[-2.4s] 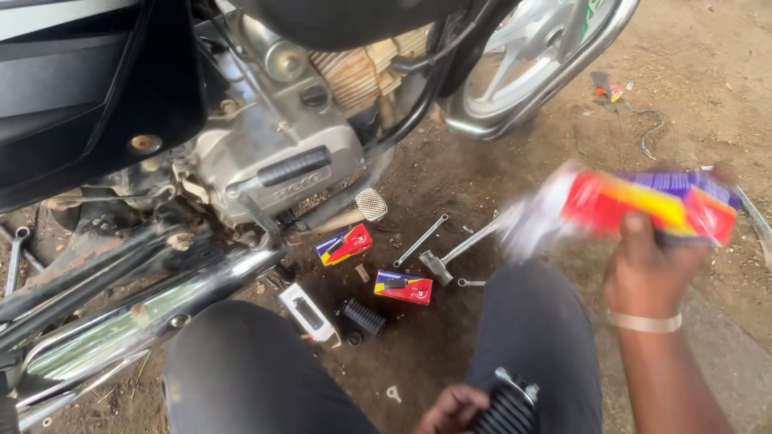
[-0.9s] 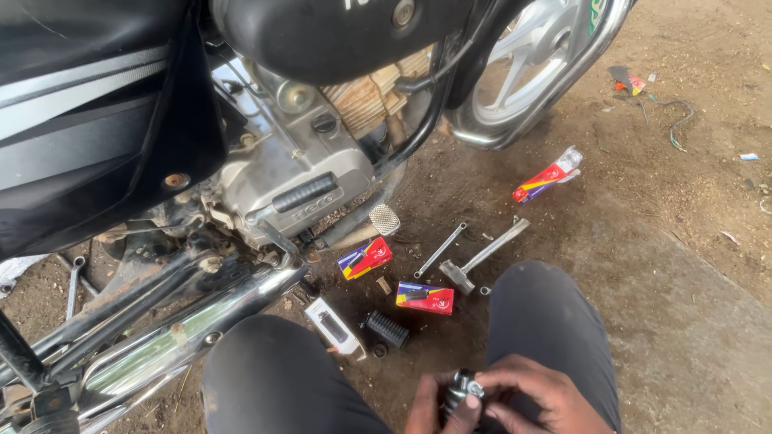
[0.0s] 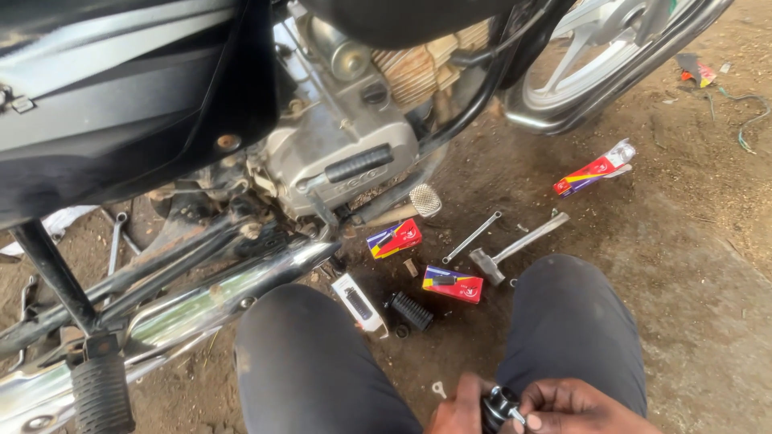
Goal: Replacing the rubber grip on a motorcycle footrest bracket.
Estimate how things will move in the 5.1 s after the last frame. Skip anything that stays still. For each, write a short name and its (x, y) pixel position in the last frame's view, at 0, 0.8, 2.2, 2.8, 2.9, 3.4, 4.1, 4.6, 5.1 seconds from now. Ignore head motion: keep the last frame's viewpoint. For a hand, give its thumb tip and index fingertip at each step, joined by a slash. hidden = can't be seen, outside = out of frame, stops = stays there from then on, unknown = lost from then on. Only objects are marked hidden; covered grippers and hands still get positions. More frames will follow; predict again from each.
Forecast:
new black ribbed rubber footrest: (498, 411) (489, 403) (488, 417) outside outside outside outside outside outside
silver pivot pin: (513, 412) (502, 401) (507, 421) outside outside outside outside outside hidden
left hand: (513, 414)/(486, 387) (496, 402)/(483, 393) (501, 419)/(485, 394) (502, 420)/(491, 413) outside/(497, 414) outside/(499, 425) outside/(500, 412) outside/(504, 425) outside/(510, 427)
right hand: (530, 416)/(520, 414) (520, 425)/(512, 399) (530, 429)/(526, 427) outside outside outside outside outside outside

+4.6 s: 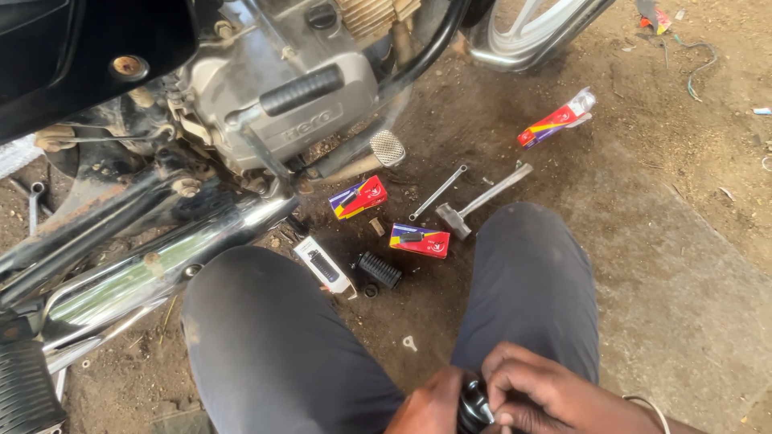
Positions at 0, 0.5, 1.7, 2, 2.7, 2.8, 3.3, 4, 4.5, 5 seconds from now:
new black ribbed rubber footrest: (473, 409) (472, 412) (449, 400) (441, 401) (442, 403) (444, 401) (449, 404) (456, 410) stops
silver pivot pin: (485, 412) hidden (464, 404) (457, 405) (456, 408) (458, 404) (460, 410) (464, 419) (459, 405) (459, 410)
left hand: (487, 408)/(464, 384) (470, 404)/(470, 386) (455, 402)/(458, 366) (446, 399)/(449, 373) (460, 411)/(455, 366) (460, 405)/(451, 361) (456, 402)/(452, 368) (466, 408)/(460, 368) (456, 411)/(454, 363) (453, 406)/(449, 373)
right hand: (501, 420)/(504, 415) (504, 431)/(505, 423) (480, 398)/(467, 405) (472, 412)/(473, 416) (474, 407)/(478, 412) (479, 403)/(477, 410) (491, 420)/(473, 407) (493, 433)/(473, 428) (479, 413)/(475, 407) (471, 411)/(466, 396)

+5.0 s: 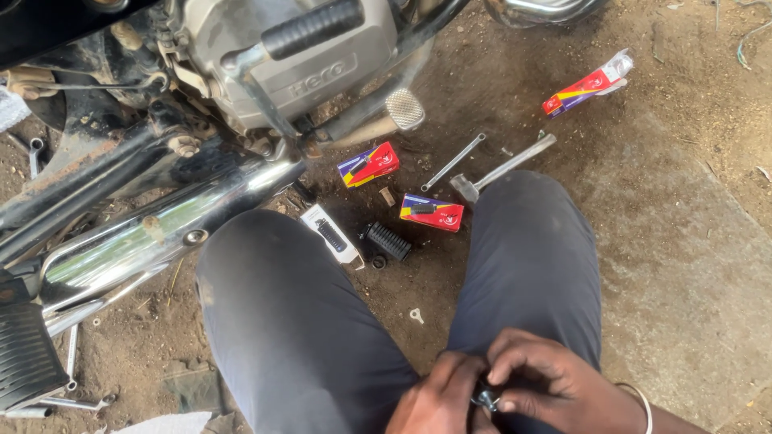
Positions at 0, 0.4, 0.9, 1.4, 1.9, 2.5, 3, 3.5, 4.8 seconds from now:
new black ribbed rubber footrest: (481, 398) (483, 412) (484, 412) (482, 404) (476, 398) (470, 401) (466, 399) (463, 395) (487, 405)
left hand: (480, 395)/(475, 359) (484, 395)/(476, 365) (487, 403)/(481, 361) (494, 403)/(483, 353) (483, 404)/(475, 354) (478, 399)/(480, 366) (474, 393)/(477, 370) (478, 400)/(473, 360) (504, 415)/(507, 379)
right hand: (503, 403)/(497, 388) (499, 415)/(491, 407) (496, 410)/(504, 404) (509, 414)/(507, 406) (497, 411)/(501, 403) (502, 423)/(503, 410) (486, 429)/(496, 420) (489, 412)/(496, 413) outside/(524, 415)

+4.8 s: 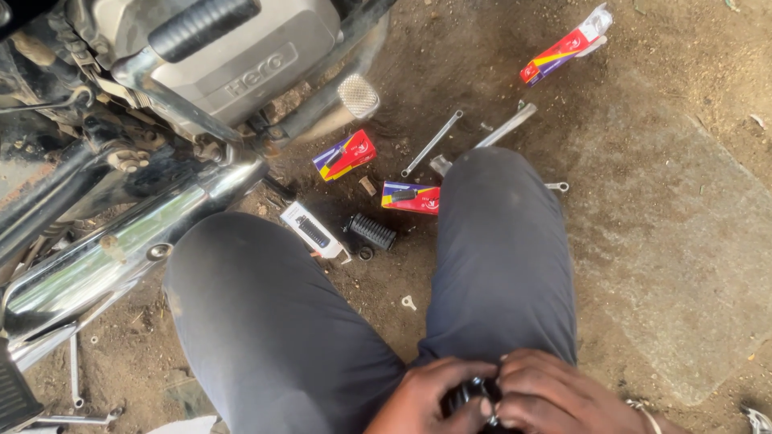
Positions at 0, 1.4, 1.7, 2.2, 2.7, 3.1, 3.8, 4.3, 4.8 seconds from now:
new black ribbed rubber footrest: (467, 400) (478, 391) (478, 391) (474, 391) (487, 356) (489, 351) (484, 352) stops
silver pivot pin: hidden hidden hidden (510, 364) (506, 349) (509, 348) (507, 347) (507, 346) (505, 340)
small split pin: hidden hidden hidden (532, 321) (541, 276) (549, 269) (555, 270) (557, 274) (557, 267)
left hand: (483, 409)/(486, 371) (518, 370)/(515, 333) (521, 372)/(515, 335) (507, 360)/(515, 338) (503, 344)/(502, 324) (506, 341)/(502, 321) (501, 335)/(496, 314) (502, 333)/(494, 311) (500, 329)/(492, 308)
right hand: (512, 428)/(503, 408) (522, 377)/(525, 355) (523, 378)/(515, 353) (542, 335)/(532, 319) (551, 302)/(545, 283) (564, 285)/(564, 266) (567, 279)/(556, 273) (567, 281)/(554, 264) (568, 273)/(565, 262)

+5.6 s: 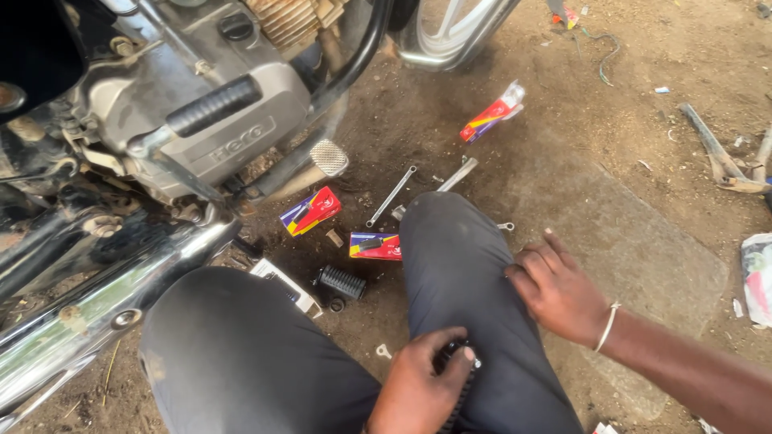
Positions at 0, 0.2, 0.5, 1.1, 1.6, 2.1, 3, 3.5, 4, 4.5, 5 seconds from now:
new black ribbed rubber footrest: (456, 380) (458, 380) (452, 375) (439, 375) (436, 383) (433, 378) (404, 374) (338, 280) (337, 293) (341, 304) (337, 309)
silver pivot pin: (476, 363) (478, 361) (468, 349) (441, 343) hidden hidden hidden (432, 212) (418, 223) (409, 231) (402, 237)
small metal washer: hidden hidden hidden hidden hidden (459, 303) hidden hidden hidden hidden (393, 239)
left hand: (468, 350)/(460, 329) (469, 350)/(461, 331) (462, 344)/(459, 326) (418, 320)/(436, 316) (421, 332)/(426, 318) (417, 323)/(435, 313) (368, 289)/(410, 294) (307, 213)/(330, 229) (311, 234)/(331, 252) (328, 268)/(345, 288) (325, 261)/(335, 277)
right hand: (523, 284)/(512, 269) (528, 287)/(515, 272) (512, 319)/(499, 301) (457, 361)/(447, 334) (437, 352)/(433, 351) (473, 305)/(464, 310) (425, 288)/(413, 299) (439, 190)/(435, 196) (400, 235)/(404, 234) (396, 234)/(396, 229) (398, 243)/(397, 232)

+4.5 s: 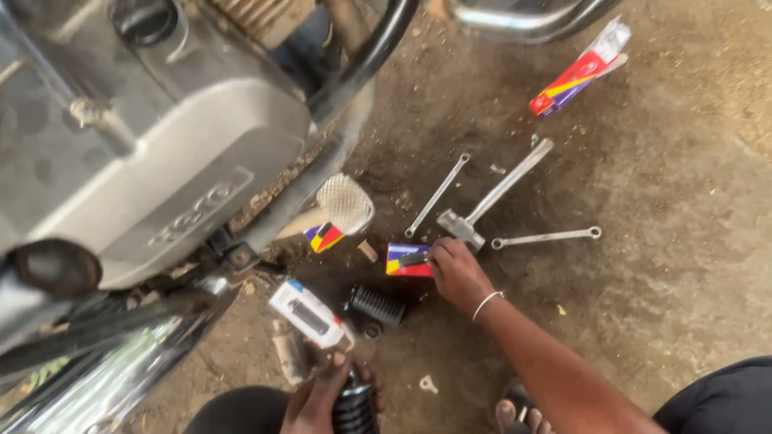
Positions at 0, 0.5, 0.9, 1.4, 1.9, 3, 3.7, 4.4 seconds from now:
new black ribbed rubber footrest: (355, 407) (347, 433) outside outside outside (289, 366) (273, 367) (242, 383)
silver pivot pin: (449, 285) (439, 271) hidden hidden hidden hidden hidden hidden
small metal washer: hidden (427, 264) (429, 287) (429, 287) hidden hidden hidden hidden
left hand: (336, 351)/(361, 375) (328, 358)/(345, 371) (324, 376)/(355, 402) (326, 413)/(358, 432) outside/(305, 424) (289, 382)/(235, 347) (262, 429)/(219, 375) (246, 392)/(198, 382)
right hand: (430, 263)/(430, 257) (434, 278)/(432, 264) (449, 287)/(437, 265) (457, 290)/(441, 272) outside/(362, 373) (337, 368)/(306, 354) (323, 340)/(311, 336) (421, 368)/(419, 337)

